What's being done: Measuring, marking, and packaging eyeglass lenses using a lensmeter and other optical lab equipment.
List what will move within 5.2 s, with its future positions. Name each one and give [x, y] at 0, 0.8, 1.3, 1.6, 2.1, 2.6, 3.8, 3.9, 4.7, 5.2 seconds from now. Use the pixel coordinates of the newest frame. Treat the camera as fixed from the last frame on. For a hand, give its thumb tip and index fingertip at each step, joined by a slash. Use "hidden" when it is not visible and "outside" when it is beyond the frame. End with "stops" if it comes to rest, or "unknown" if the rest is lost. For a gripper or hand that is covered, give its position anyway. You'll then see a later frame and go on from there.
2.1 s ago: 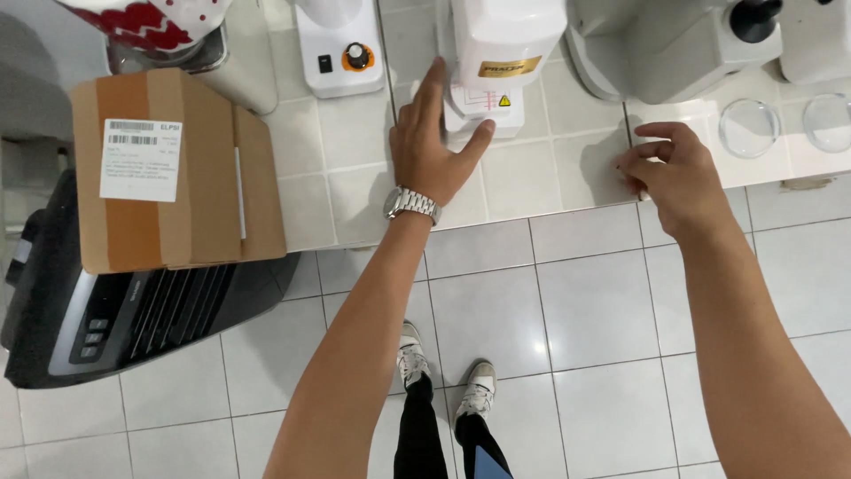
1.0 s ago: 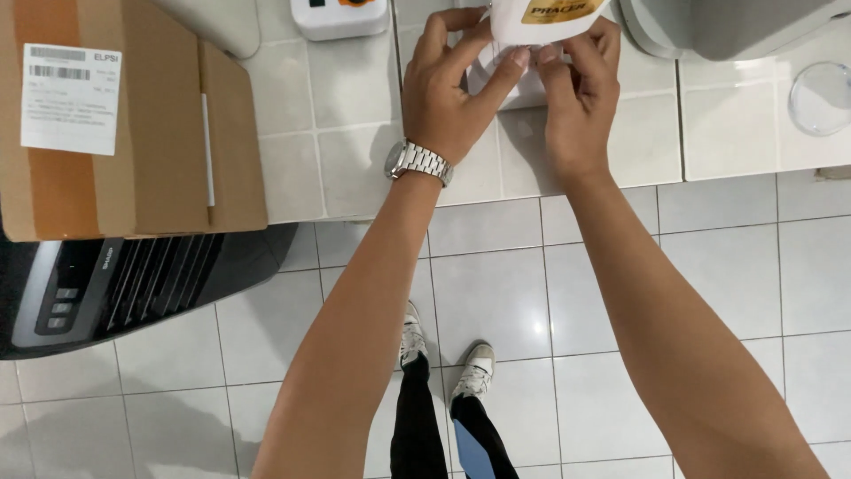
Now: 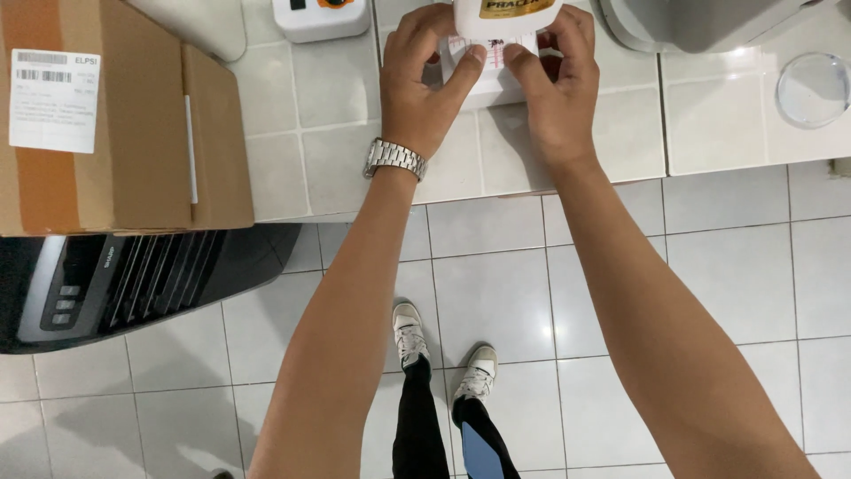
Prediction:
right hand: [515, 53]/[520, 23] [520, 47]/[520, 23] [520, 48]/[521, 14] [516, 49]/[522, 16] [516, 51]/[522, 13] [516, 37]/outside stops

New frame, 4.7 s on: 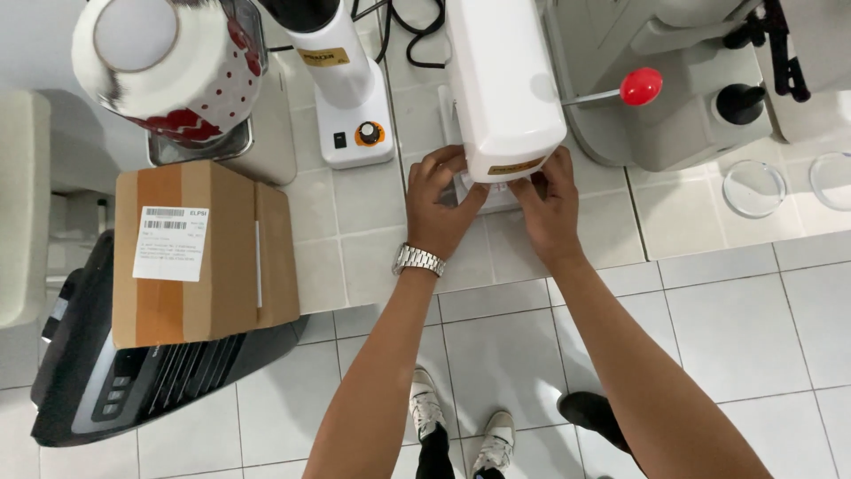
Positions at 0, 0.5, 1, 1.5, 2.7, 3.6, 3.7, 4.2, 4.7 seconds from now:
clear marked eyeglass lens: hidden hidden hidden hidden [496, 189] [498, 185] [499, 183] [499, 183] [518, 186]
right hand: [512, 174]/[519, 140] [513, 174]/[519, 141] [512, 173]/[518, 141] [514, 176]/[520, 141] [510, 177]/[514, 149] [517, 184]/[517, 163] [518, 184]/[519, 162] [517, 184]/[516, 166] [515, 172]/[516, 155]

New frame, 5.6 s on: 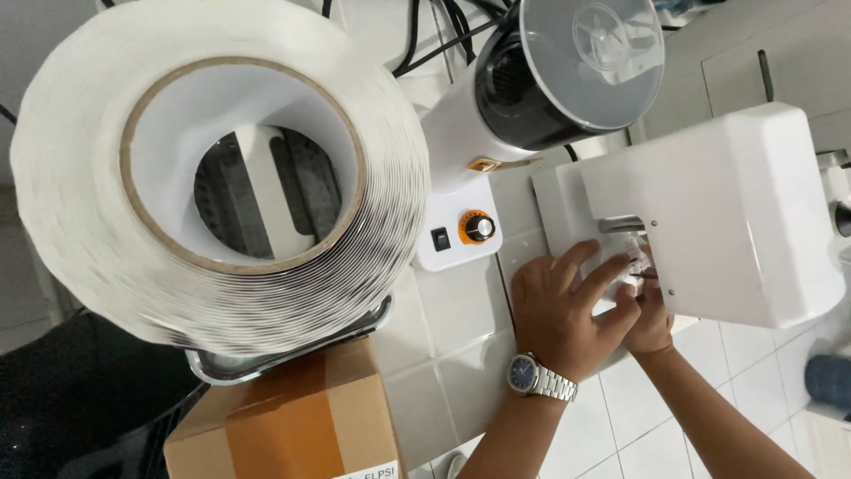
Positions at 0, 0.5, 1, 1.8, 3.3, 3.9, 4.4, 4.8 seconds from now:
clear marked eyeglass lens: [633, 263] [632, 265] [632, 263] [636, 267] hidden [639, 286] [636, 283] [622, 274]
left hand: [625, 289]/[626, 259] [631, 294]/[624, 263] [628, 294]/[621, 263] [621, 279]/[628, 254] [622, 289]/[643, 280] [614, 283]/[619, 267] [613, 280]/[612, 256] [615, 282]/[613, 258]
right hand: [624, 288]/[645, 275] [631, 285]/[647, 270] [628, 281]/[638, 269] [632, 294]/[635, 285] [630, 272]/[645, 243] [658, 296]/[670, 273] [659, 297]/[671, 281] [714, 278]/[703, 292]

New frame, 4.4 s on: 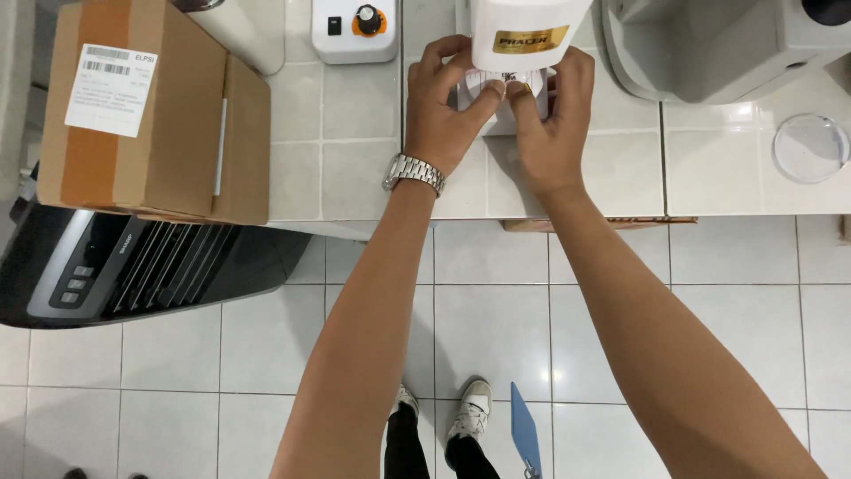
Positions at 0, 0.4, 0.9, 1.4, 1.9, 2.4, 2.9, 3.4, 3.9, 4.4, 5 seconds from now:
metal drill lever with red knob: hidden hidden [639, 25] [599, 36] [598, 49] [595, 52] [592, 56] [587, 63] [585, 64] [585, 70] [624, 11]
left hand: [496, 86]/[492, 54] [495, 86]/[493, 56] [493, 89]/[492, 51] [500, 84]/[494, 52] [501, 84]/[497, 49] [499, 85]/[497, 50] [499, 85]/[494, 52] [497, 87]/[494, 52] [501, 85]/[494, 52] [500, 83]/[495, 49] [522, 81]/[501, 59]
right hand: [520, 88]/[529, 63] [597, 75]/[591, 101] outside [610, 99]/[583, 130] [601, 116]/[585, 143] [599, 112]/[585, 148] [591, 127]/[581, 151] [580, 142]/[569, 157] [577, 136]/[567, 160] [576, 138]/[563, 164] [668, 44]/[579, 94]

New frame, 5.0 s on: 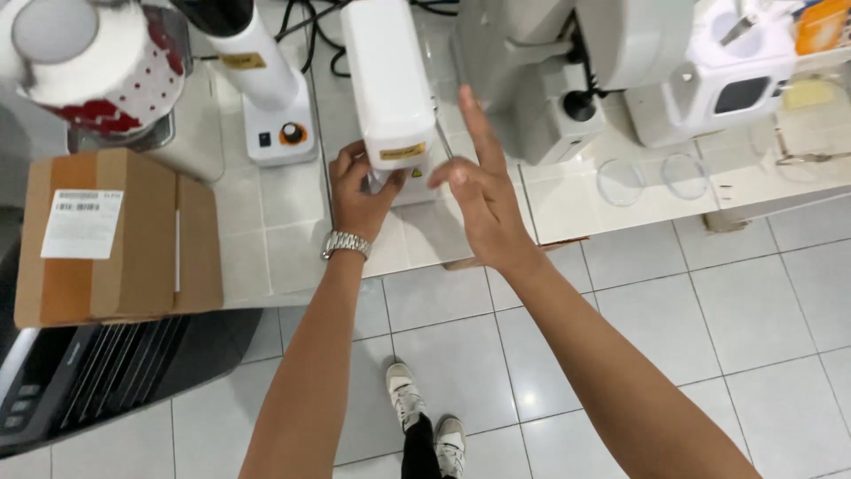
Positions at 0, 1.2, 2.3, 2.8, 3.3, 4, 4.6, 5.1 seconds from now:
metal drill lever with red knob: [443, 144] [416, 117] stops
left hand: [407, 173]/[389, 159] [582, 194]/[575, 193] [565, 182]/[563, 183] [571, 180]/[568, 194] [571, 181]/[563, 183] [557, 180]/[554, 195] [785, 157]/[742, 152] outside
right hand: [456, 174]/[427, 195] [696, 247]/[669, 233] [788, 183]/[780, 180] [732, 48]/[722, 23] outside [799, 63]/[792, 44] outside outside

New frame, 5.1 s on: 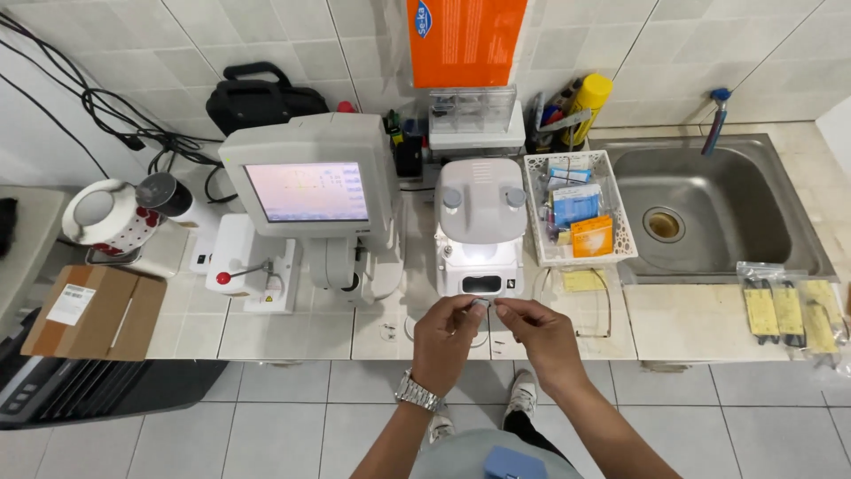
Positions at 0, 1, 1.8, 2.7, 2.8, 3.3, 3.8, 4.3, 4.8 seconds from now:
small black lens block: [484, 303] [471, 326] [526, 346] [525, 338] stops
small black lens block: hidden hidden hidden hidden hidden hidden [481, 363] [480, 377] [471, 427]
left hand: [479, 307]/[481, 301] [467, 325]/[469, 336] [363, 372]/[358, 390] [400, 391]/[391, 415] [403, 388]/[397, 411] [489, 373]/[483, 376] [475, 356]/[475, 362] [475, 378]/[473, 398] [460, 423]/[454, 433]
right hand: [499, 311]/[496, 302] [476, 328]/[475, 330] [534, 352]/[532, 358] [533, 344]/[538, 359] [535, 344]/[532, 334] [495, 382]/[466, 337] [492, 369]/[484, 373] [492, 387]/[483, 393] [479, 424]/[480, 432]

